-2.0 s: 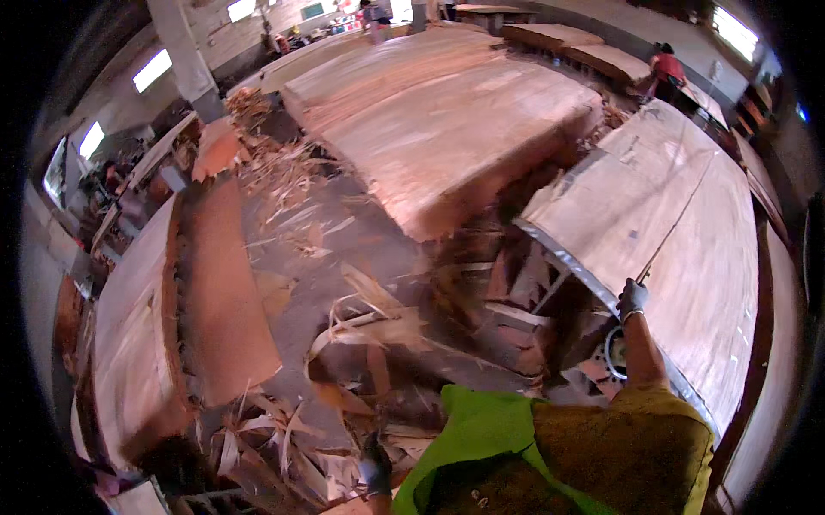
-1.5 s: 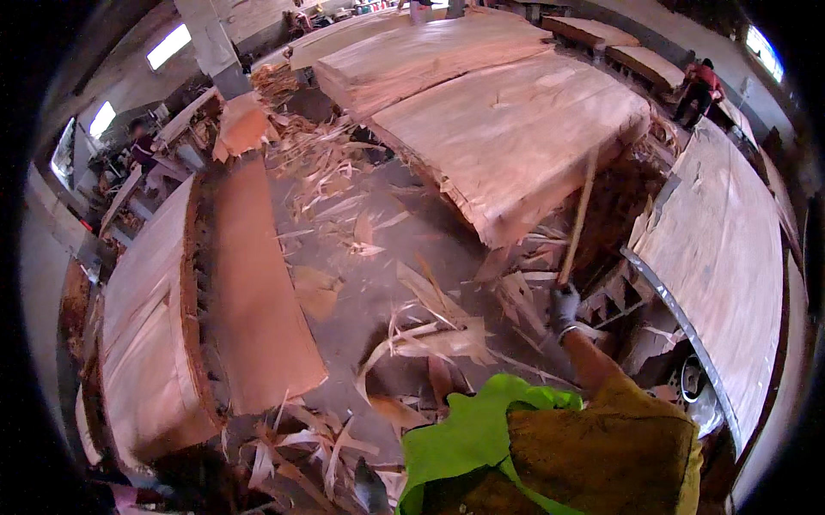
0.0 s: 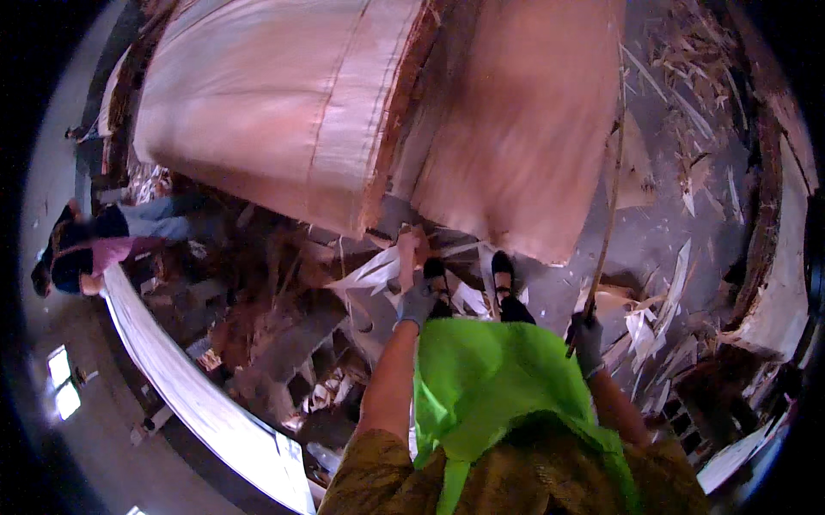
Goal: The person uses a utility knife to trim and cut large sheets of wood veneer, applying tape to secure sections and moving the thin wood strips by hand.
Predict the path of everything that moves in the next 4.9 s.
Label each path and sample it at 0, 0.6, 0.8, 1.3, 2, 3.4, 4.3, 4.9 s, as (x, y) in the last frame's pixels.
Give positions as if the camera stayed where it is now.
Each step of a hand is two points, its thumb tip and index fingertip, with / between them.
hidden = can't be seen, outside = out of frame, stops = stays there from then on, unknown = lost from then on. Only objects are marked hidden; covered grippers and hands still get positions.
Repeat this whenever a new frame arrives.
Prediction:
long bamboo stick: (616, 180) (577, 194) (584, 206) (547, 184) hidden hidden hidden hidden
wide wood veneer sheet: (528, 122) (528, 122) (488, 156) (532, 136) (659, 145) (650, 319) (733, 475) (731, 488)
left hand: (436, 293)/(425, 283) (433, 219)/(419, 201) (428, 212)/(416, 200) (441, 221)/(435, 213) (538, 292)/(539, 278) (453, 330)/(457, 319) (702, 450)/(701, 446) (720, 468)/(719, 466)
right hand: (577, 313)/(576, 321) (515, 318)/(514, 319) (524, 320)/(524, 320) (512, 282)/(516, 280) (476, 315)/(473, 318) (624, 452)/(649, 440) outside outside

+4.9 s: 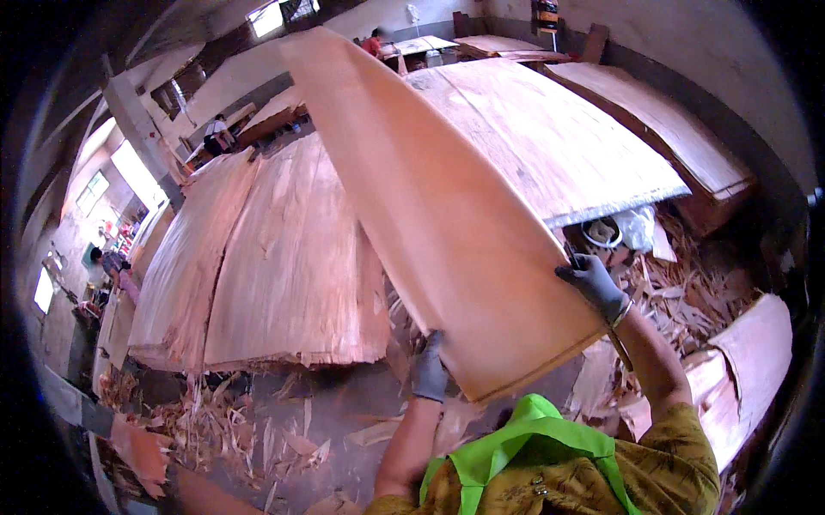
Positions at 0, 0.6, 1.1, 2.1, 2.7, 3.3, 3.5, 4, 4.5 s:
long bamboo stick: hidden hidden hidden (487, 93) (491, 110) (508, 128) (511, 113) (529, 93) (550, 114)
wide wood veneer sheet: (438, 225) (469, 156) (474, 150) (466, 148) (470, 171) (465, 175) (472, 172) (468, 168) (490, 172)
small utility knife: (570, 257) (552, 167) (534, 166) (533, 183) (529, 194) (540, 233) (548, 228) (565, 217) (580, 206)
left hand: (438, 332)/(442, 329) (467, 210)/(470, 210) (464, 197)/(468, 199) (460, 202)/(458, 210) (455, 222)/(452, 227) (456, 247)/(455, 248) (451, 253)/(450, 255) (448, 250)/(447, 252) (450, 239)/(447, 239)
right hand: (558, 270)/(558, 275) (549, 172)/(557, 175) (534, 166)/(546, 173) (533, 190)/(542, 194) (527, 198)/(537, 200) (536, 238)/(541, 239) (554, 235)/(555, 233) (591, 199)/(596, 202) (576, 207)/(588, 211)

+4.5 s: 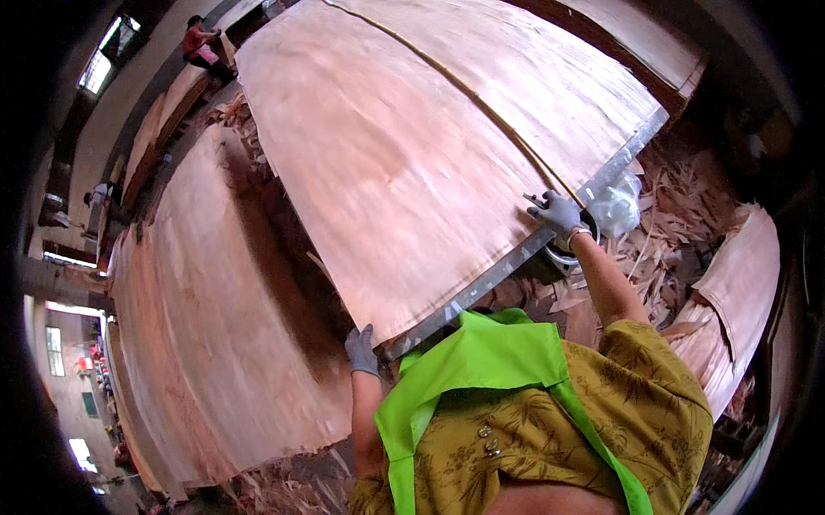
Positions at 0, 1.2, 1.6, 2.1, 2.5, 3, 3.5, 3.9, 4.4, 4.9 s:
long bamboo stick: (472, 97) (472, 97) (472, 97) (472, 97) (447, 109) (425, 59) (373, 110) (232, 198) (187, 242) (347, 105)
wide wood veneer sheet: (380, 167) (370, 184) (385, 192) (390, 193) (386, 192) (363, 142) (384, 102) stops
small utility knife: (534, 201) (525, 193) (537, 193) (534, 197) (568, 185) (565, 178) (529, 206) (493, 233) (441, 272) (326, 183)
left hand: (370, 326)/(366, 320) (375, 319)/(373, 321) (371, 336)/(370, 338) (380, 338)/(378, 344) (383, 337)/(380, 344) (379, 325)/(369, 312) (380, 328)/(378, 314) (383, 328)/(381, 311) (328, 365)/(326, 354) (260, 298)/(260, 291)
right hand: (529, 208)/(545, 202) (522, 201)/(524, 202) (537, 205)/(541, 202) (539, 206)/(548, 203) (569, 193)/(579, 187) (573, 184)/(577, 182) (523, 237)/(525, 231) (479, 279)/(489, 279) (441, 272)/(448, 265) (327, 187)/(332, 182)

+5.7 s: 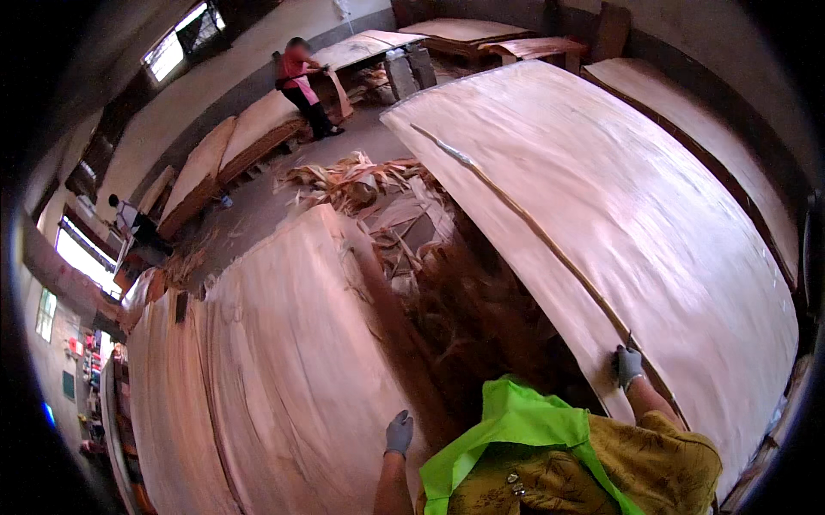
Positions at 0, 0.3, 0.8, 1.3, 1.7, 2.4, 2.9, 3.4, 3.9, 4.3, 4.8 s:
wide wood veneer sheet: (567, 238) (567, 238) (567, 238) (567, 238) (446, 129) (414, 100) (567, 379) stops
small utility knife: hidden hidden (506, 177) (485, 154) (486, 157) (465, 141) (415, 112) (430, 118) (469, 143) (501, 167) (568, 235)
left hand: (416, 413)/(411, 407) (398, 306)/(398, 305) (404, 183)/(405, 183) (402, 145)/(399, 149) (404, 123)/(402, 124) (390, 108)/(387, 102) (410, 121)/(414, 119) (407, 119)/(410, 117) (453, 132)/(457, 121) (465, 140)/(469, 134) (506, 150)/(511, 138)
right hand: (626, 345)/(624, 351) (632, 370)/(631, 369) (501, 178)/(500, 186) (477, 161)/(482, 162) (478, 164)/(481, 164) (461, 143)/(465, 144) (415, 114)/(418, 115) (429, 118)/(434, 124) (465, 142)/(472, 148) (503, 170)/(507, 175) (567, 239)/(572, 248)

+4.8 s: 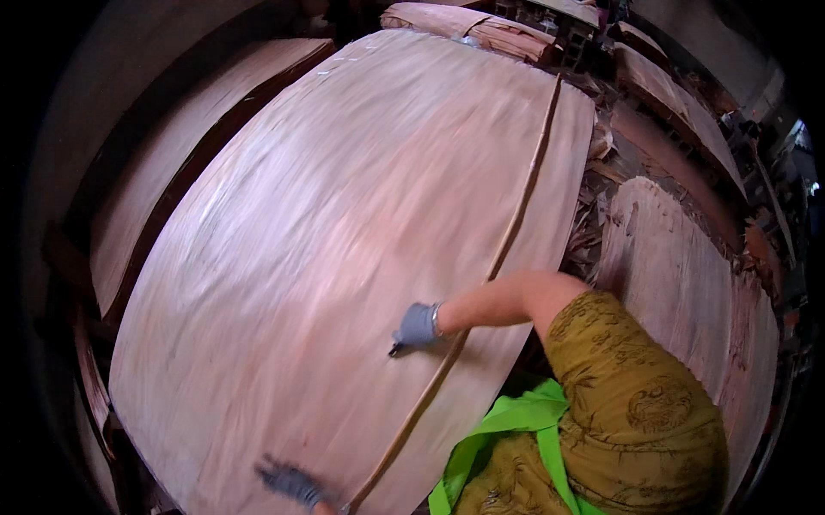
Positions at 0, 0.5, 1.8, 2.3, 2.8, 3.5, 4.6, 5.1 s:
long wood veneer strip: hidden hidden hidden (460, 114) (467, 117) (455, 145) (382, 132) (401, 125)
small utility knife: (394, 349) (449, 251) (543, 89) (499, 66) (503, 89) (489, 102) (467, 33) hidden
left hand: (286, 461)/(262, 457) (377, 340)/(352, 343) (490, 156)/(473, 145) (496, 154)/(477, 144) (498, 150)/(478, 143) (494, 140)/(473, 139) (461, 236)/(454, 258) (429, 197)/(415, 194)
right hand: (405, 348)/(409, 337) (460, 248)/(461, 245) (546, 88)/(544, 90) (505, 66)/(499, 63) (506, 88)/(501, 84) (493, 98)/(492, 98) (474, 24)/(470, 25) unknown

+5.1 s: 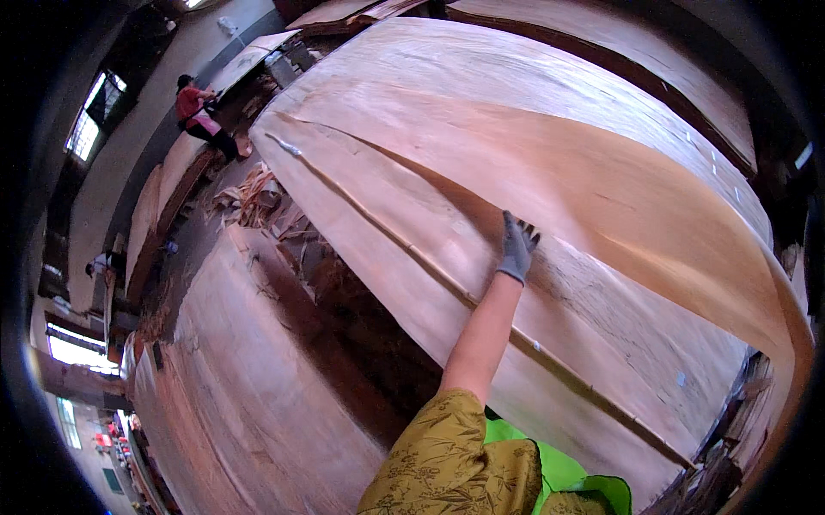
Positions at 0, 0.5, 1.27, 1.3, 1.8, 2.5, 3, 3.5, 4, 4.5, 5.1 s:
long wood veneer strip: (619, 206) (711, 336) hidden hidden hidden outside outside outside hidden hidden hidden
small utility knife: hidden hidden hidden hidden outside hidden hidden hidden hidden (785, 359) (752, 320)
left hand: (502, 212)/(519, 208) (598, 211)/(603, 224) unknown

